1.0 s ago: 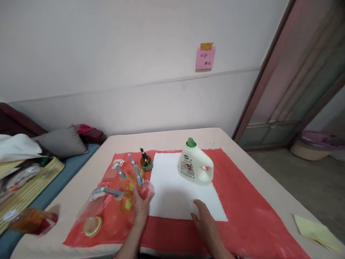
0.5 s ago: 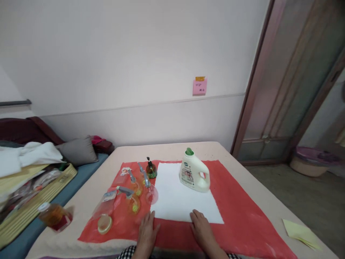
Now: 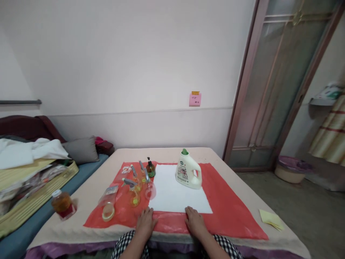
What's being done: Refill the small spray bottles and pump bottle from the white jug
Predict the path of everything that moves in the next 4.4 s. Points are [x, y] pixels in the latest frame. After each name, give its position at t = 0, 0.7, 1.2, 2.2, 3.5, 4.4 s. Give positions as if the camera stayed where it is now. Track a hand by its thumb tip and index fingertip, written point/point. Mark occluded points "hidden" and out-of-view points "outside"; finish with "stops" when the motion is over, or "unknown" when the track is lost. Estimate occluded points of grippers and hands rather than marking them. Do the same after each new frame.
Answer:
left hand: [154, 219]/[152, 209] [154, 221]/[151, 218] [155, 225]/[155, 227] [174, 211]/[173, 210] [161, 174]/[164, 187] [163, 177]/[166, 192]
right hand: [189, 218]/[185, 209] [188, 225]/[187, 213] [184, 239]/[183, 228] [195, 207]/[194, 209] [186, 172]/[185, 186] [185, 173]/[184, 187]

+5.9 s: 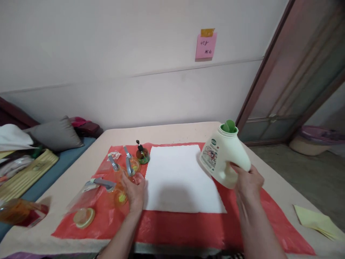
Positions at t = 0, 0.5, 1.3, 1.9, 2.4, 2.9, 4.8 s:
white detergent jug with green spout: [225, 156] [246, 163] [231, 163] stops
left hand: [141, 176]/[124, 170] [171, 207]/[175, 201] [177, 205]/[178, 204] [166, 201]/[167, 194] [164, 203]/[166, 190] [166, 210]/[165, 191] [62, 219]/[63, 221]
right hand: [230, 162]/[236, 161] [248, 168]/[258, 171] [178, 176]/[175, 172] [165, 162]/[167, 155] [160, 154]/[157, 152] [142, 153]/[145, 147] [192, 212]/[190, 196]

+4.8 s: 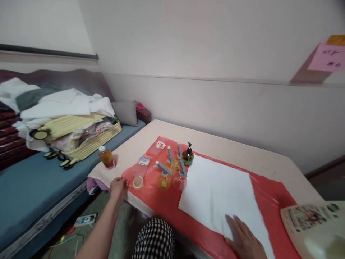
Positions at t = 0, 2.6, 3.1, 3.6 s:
bottle of amber drink with white cap: [107, 158] [149, 145] [153, 145] [151, 143]
left hand: [127, 174]/[126, 175] [149, 140]/[148, 140] [155, 142]/[153, 141] [145, 144]/[140, 141]

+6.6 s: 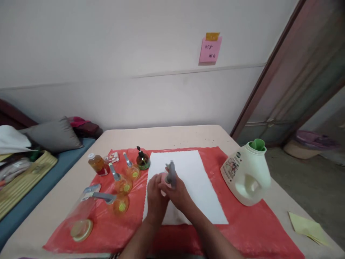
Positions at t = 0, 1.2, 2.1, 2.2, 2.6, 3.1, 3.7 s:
pink spray bottle: [165, 182] [143, 181] [142, 179] [142, 179] [142, 179] [143, 182] [166, 186]
left hand: [167, 185]/[161, 175] [150, 178]/[136, 171] [156, 175]/[161, 195] [156, 175]/[161, 195] [155, 175]/[159, 195] [148, 180]/[134, 181] [171, 188]/[163, 176]
right hand: [162, 184]/[165, 170] [172, 184]/[172, 181] [200, 170]/[196, 190] [200, 170]/[196, 190] [200, 170]/[197, 191] [204, 169]/[200, 189] [176, 186]/[176, 177]

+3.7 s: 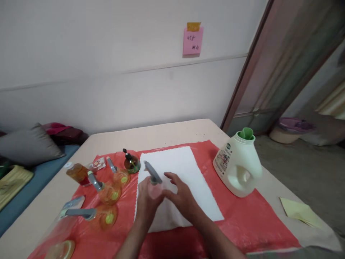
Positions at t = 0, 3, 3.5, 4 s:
white detergent jug with green spout: [238, 165] [208, 181] stops
left hand: [161, 191]/[152, 178] [173, 190]/[172, 183] [165, 180]/[167, 176] [163, 180]/[167, 176]
right hand: [164, 189]/[164, 178] [192, 187]/[191, 163] [188, 187]/[185, 164] unknown

